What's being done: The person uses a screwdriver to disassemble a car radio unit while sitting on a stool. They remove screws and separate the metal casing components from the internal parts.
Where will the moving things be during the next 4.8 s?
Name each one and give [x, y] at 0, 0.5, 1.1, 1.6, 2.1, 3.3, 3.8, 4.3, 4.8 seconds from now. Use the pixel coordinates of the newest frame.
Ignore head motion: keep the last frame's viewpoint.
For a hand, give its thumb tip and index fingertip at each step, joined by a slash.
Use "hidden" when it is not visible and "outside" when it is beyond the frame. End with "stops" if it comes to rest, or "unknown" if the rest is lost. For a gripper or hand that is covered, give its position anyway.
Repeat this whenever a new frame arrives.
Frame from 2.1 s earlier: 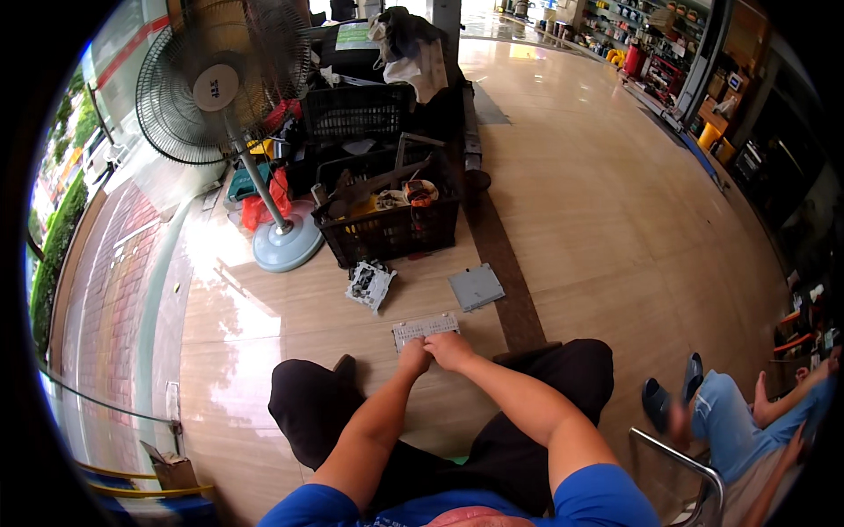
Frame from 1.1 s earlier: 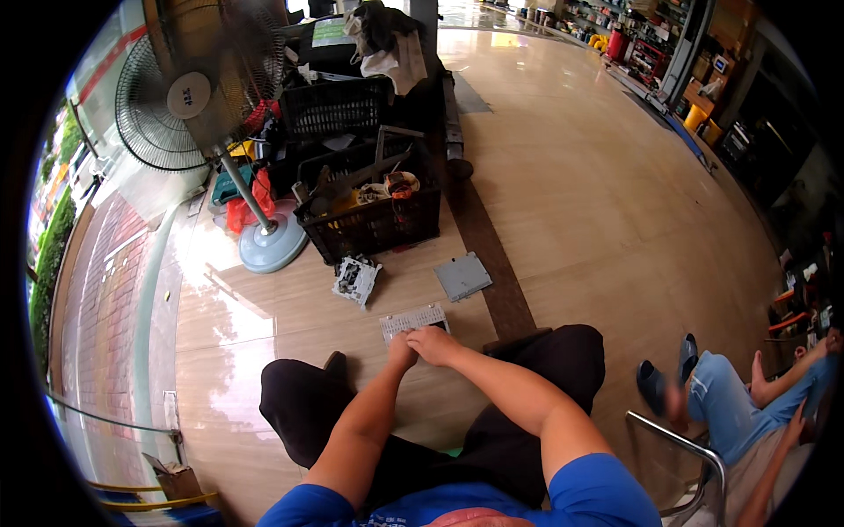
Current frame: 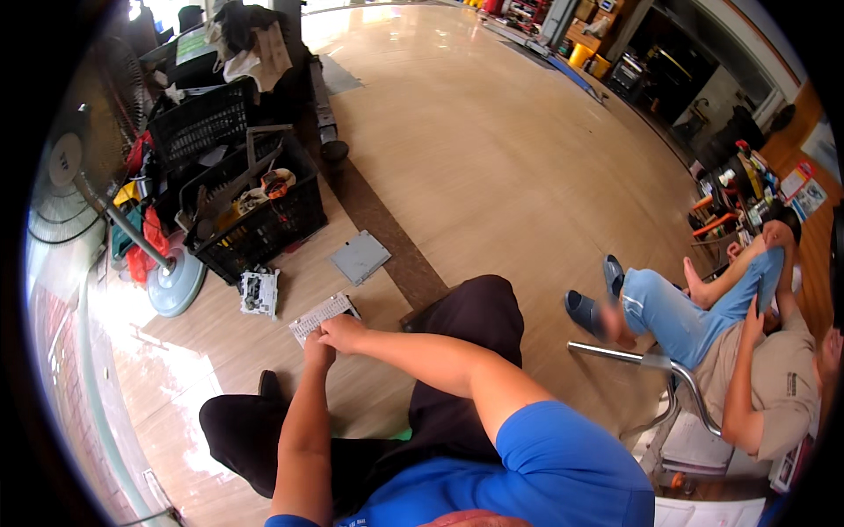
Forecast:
small green-handled screwdriver: hidden hidden hidden hidden hidden hidden [356, 247] [339, 294] [385, 196]
right hand: [320, 337]/[326, 335] [330, 331]/[330, 333] [325, 339]/[327, 334] [330, 338]/[327, 334] [323, 341]/[324, 338] [320, 272]/[329, 277] [382, 245]/[378, 245] [348, 294]/[347, 289] [406, 203]/[407, 205]

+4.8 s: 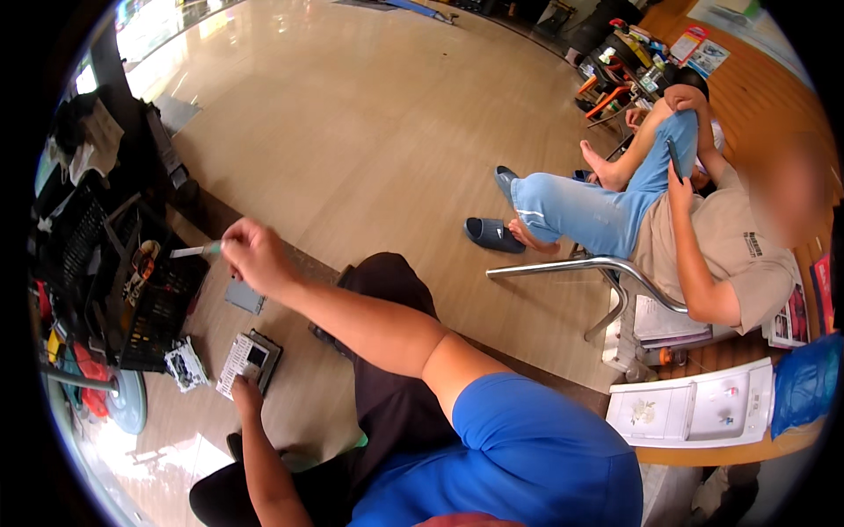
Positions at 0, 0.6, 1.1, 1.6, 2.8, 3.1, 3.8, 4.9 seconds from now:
small green-handled screwdriver: [203, 249] [210, 358] [215, 365] [219, 364] [219, 361] [225, 356] [217, 361] [221, 366]
right hand: [225, 243]/[226, 245] [218, 343]/[219, 342] [218, 350]/[220, 348] [225, 348]/[224, 346] [226, 343]/[227, 343] [231, 336]/[231, 337] [219, 348]/[223, 348] [226, 348]/[227, 346]

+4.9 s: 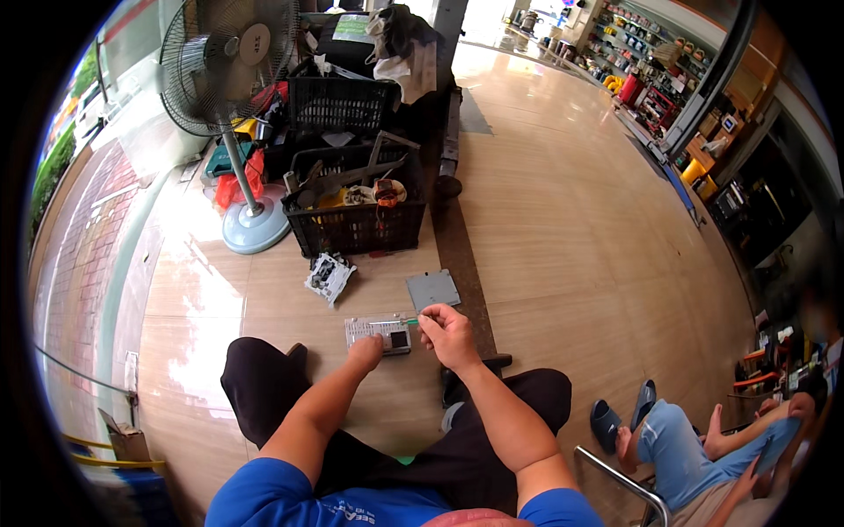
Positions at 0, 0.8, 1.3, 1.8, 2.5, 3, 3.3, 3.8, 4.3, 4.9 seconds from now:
small green-handled screwdriver: [401, 321] [399, 321] [396, 318] [398, 322] [401, 328] [395, 328] [395, 328] [418, 298] [444, 306] [426, 303]
left hand: [377, 342]/[375, 344] [374, 346]/[371, 343] [368, 344]/[365, 341] [380, 344]/[378, 343] [384, 341]/[380, 339] [385, 342]/[380, 341] [379, 345]/[375, 342] [380, 312]/[378, 313] [388, 297]/[391, 300] [407, 301]/[409, 305]

